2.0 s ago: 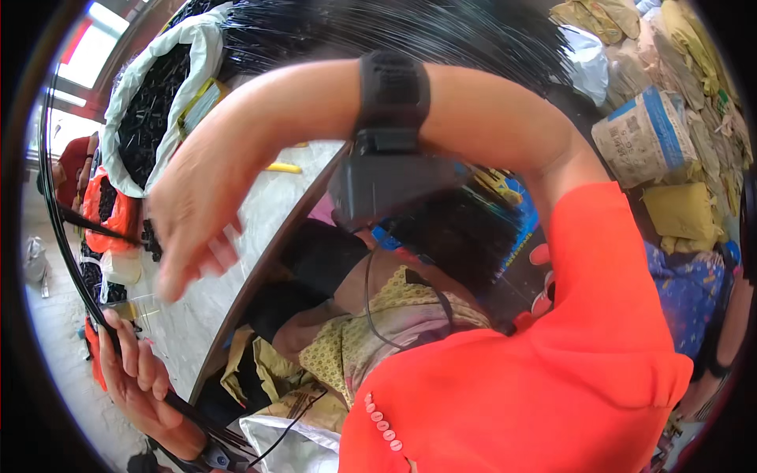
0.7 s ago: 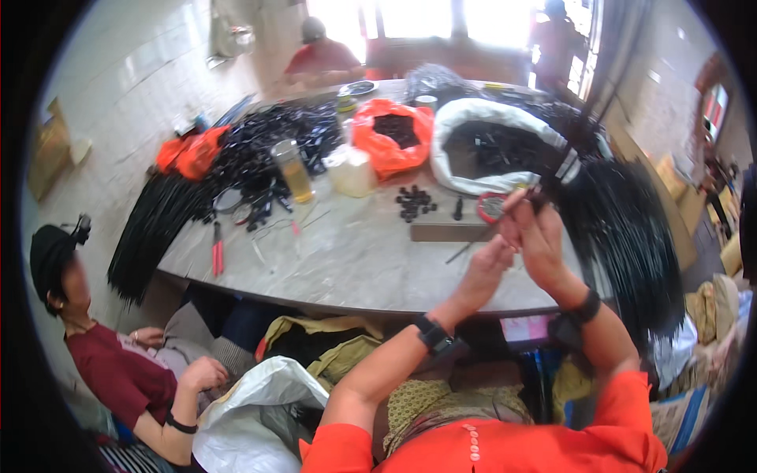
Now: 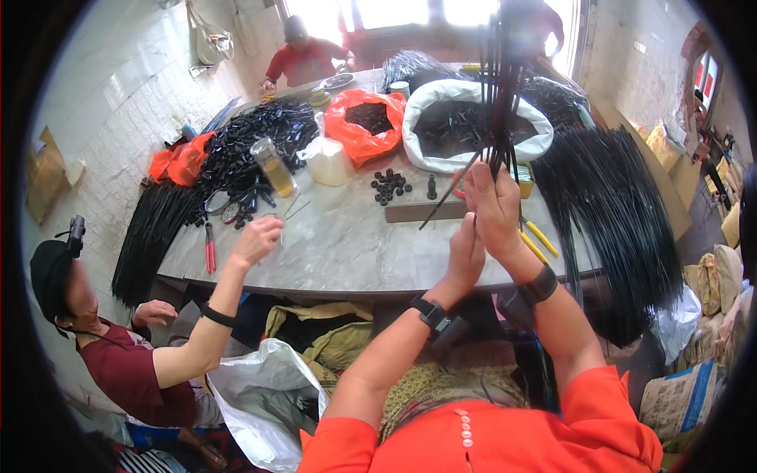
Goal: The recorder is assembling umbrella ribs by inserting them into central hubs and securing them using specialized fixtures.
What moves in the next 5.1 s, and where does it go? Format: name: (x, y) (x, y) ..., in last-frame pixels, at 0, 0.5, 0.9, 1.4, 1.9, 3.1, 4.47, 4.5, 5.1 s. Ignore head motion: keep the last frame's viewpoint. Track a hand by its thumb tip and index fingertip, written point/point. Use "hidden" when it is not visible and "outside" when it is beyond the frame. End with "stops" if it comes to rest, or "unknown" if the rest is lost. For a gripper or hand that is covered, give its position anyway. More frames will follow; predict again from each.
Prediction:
bundle of black umbrella ribs: (502, 128) (518, 126) (537, 144) (511, 148) (442, 193) (520, 239) (543, 192) (551, 190) (502, 151)
left hand: (482, 227)/(483, 221) (409, 218)/(417, 195) (426, 229)/(434, 207) (482, 246)/(488, 246) (427, 291)/(435, 307) (453, 306)/(473, 315) (469, 294)/(462, 275) (479, 295)/(472, 273) (475, 271)/(484, 276)
right hand: (478, 167)/(466, 175) (489, 165)/(477, 174) (499, 176)/(488, 183) (498, 159)/(482, 176) (499, 242)/(498, 260) (479, 308)/(477, 279) (521, 210)/(503, 205) (515, 212)/(496, 206) (509, 195)/(490, 186)

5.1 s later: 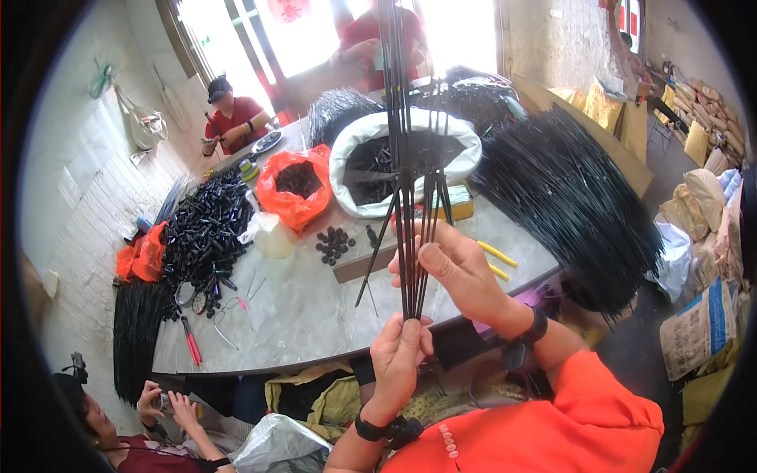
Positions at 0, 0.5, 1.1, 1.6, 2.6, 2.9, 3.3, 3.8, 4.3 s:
bundle of black umbrella ribs: (408, 195) (406, 221) (415, 220) (385, 223) (373, 231) (380, 235) (382, 234) (395, 239) (405, 258)
left hand: (414, 321)/(426, 321) (411, 324)/(426, 320) (419, 296)/(438, 297) (399, 298)/(415, 296) (392, 315)/(403, 321) (391, 317)/(408, 321) (387, 318)/(399, 324) (396, 318)/(410, 323) (387, 318)/(404, 322)
right hand: (420, 246)/(401, 238) (401, 245)/(389, 242) (410, 240)/(393, 238) (399, 243)/(396, 240) (388, 259)/(398, 261) (383, 262)/(384, 262) (390, 260)/(394, 266) (381, 269)/(390, 271) (402, 259)/(396, 266)

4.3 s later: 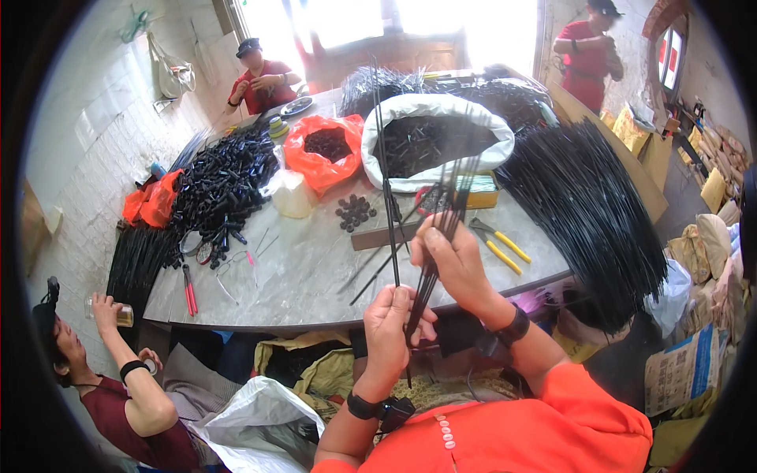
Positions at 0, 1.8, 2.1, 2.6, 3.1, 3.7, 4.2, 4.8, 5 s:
bundle of black umbrella ribs: (432, 231) (437, 269) (451, 274) (442, 272) (465, 255) (476, 228) (446, 288) (423, 290) (416, 296)
left hand: (402, 288)/(417, 296) (440, 318)/(451, 311) (434, 319)/(444, 315) (435, 333)/(439, 328) (446, 321)/(446, 312) (443, 312)/(441, 308) (433, 333)/(440, 322) (429, 337)/(434, 331) (427, 334)/(432, 330)
right hand: (430, 230)/(422, 236) (440, 248)/(410, 249) (471, 223)/(406, 251) (424, 204)/(411, 213) (440, 169)/(442, 160) (442, 154)/(446, 153) (416, 186)/(419, 181) (399, 196)/(406, 185) (401, 190)/(412, 179)

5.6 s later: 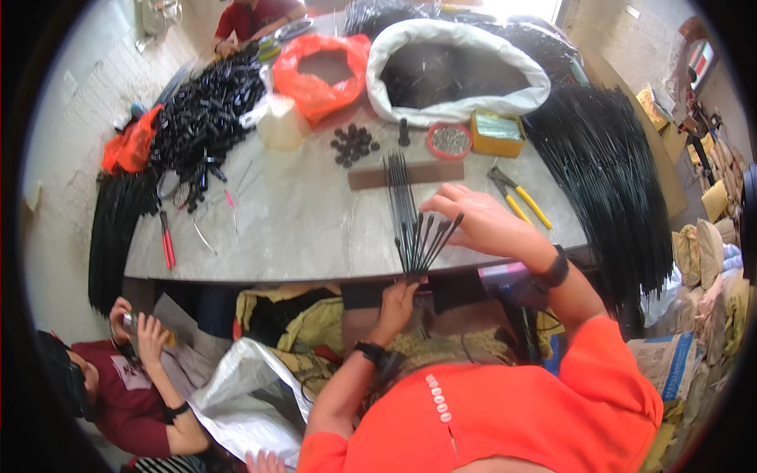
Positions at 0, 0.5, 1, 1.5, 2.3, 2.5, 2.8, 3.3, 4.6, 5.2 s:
bundle of black umbrella ribs: (412, 242) (421, 250) (438, 239) (418, 243) (415, 236) (415, 237) (413, 232) (416, 235) (428, 225) (430, 221)
left hand: (415, 285)/(420, 280) (413, 282)/(418, 278) (427, 276)/(427, 271) (402, 268)/(405, 248) (434, 247)/(442, 229) (435, 245)/(445, 229) (433, 251)/(443, 239) (425, 271)/(431, 264) (423, 264)/(434, 251) (427, 253)/(438, 240)
right hand: (440, 236)/(431, 207) (414, 287)/(414, 268) (421, 272)/(422, 267) (412, 285)/(414, 272) (409, 285)/(412, 265) (409, 284)/(413, 264) (409, 289)/(418, 266) (405, 245)/(406, 231) (496, 130)/(498, 129) (499, 124)/(500, 125)

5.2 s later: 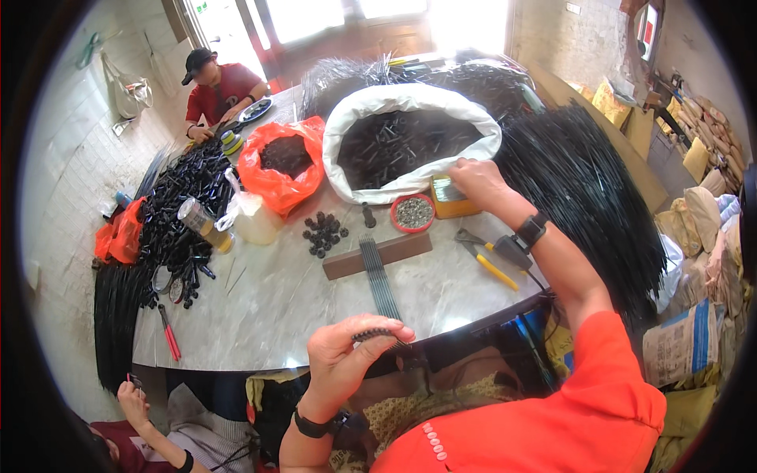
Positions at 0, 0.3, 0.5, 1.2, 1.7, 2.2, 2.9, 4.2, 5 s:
bundle of black umbrella ribs: (388, 310) (375, 308) (366, 323) (378, 315) (369, 315) (380, 324) (381, 329) (384, 334) (361, 333)
thin silver wire: hidden hidden hidden hidden hidden (414, 325) (404, 322) (400, 338) hidden
left hand: (391, 338)/(398, 326) (414, 322)/(419, 308) (408, 323)/(413, 310) (426, 315)/(433, 311) (409, 324)/(415, 306) (386, 325)/(391, 308) (387, 329)/(393, 312) (407, 349)/(408, 319) (422, 340)/(426, 321)
right hand: (459, 179)/(460, 179) (469, 179)/(465, 175) (471, 168)/(473, 165) (496, 154)/(496, 152) (500, 247)/(502, 245) (435, 327)/(428, 322) (425, 325)/(420, 319) (404, 364)/(399, 324) (347, 371)/(342, 347)

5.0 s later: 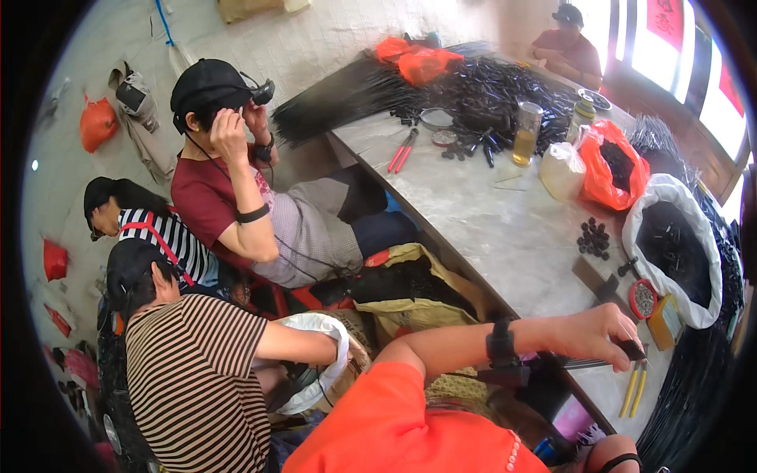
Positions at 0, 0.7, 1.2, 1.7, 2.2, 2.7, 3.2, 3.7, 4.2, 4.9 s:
bundle of black umbrella ribs: (597, 325) (598, 325) (598, 324) (613, 322) (589, 341) (572, 343) (570, 341) (570, 337) stops
thin silver wire: hidden hidden hidden (627, 359) (580, 383) (492, 378) (496, 377) (493, 366) (489, 356) (495, 349)
left hand: (622, 371)/(633, 362) (622, 372)/(632, 362) (624, 370)/(634, 360) (614, 372)/(636, 361) (579, 392)/(606, 386) (545, 375)/(555, 376) stops
right hand: (601, 338)/(627, 320) (634, 334)/(648, 331) (651, 335)/(659, 336) unknown

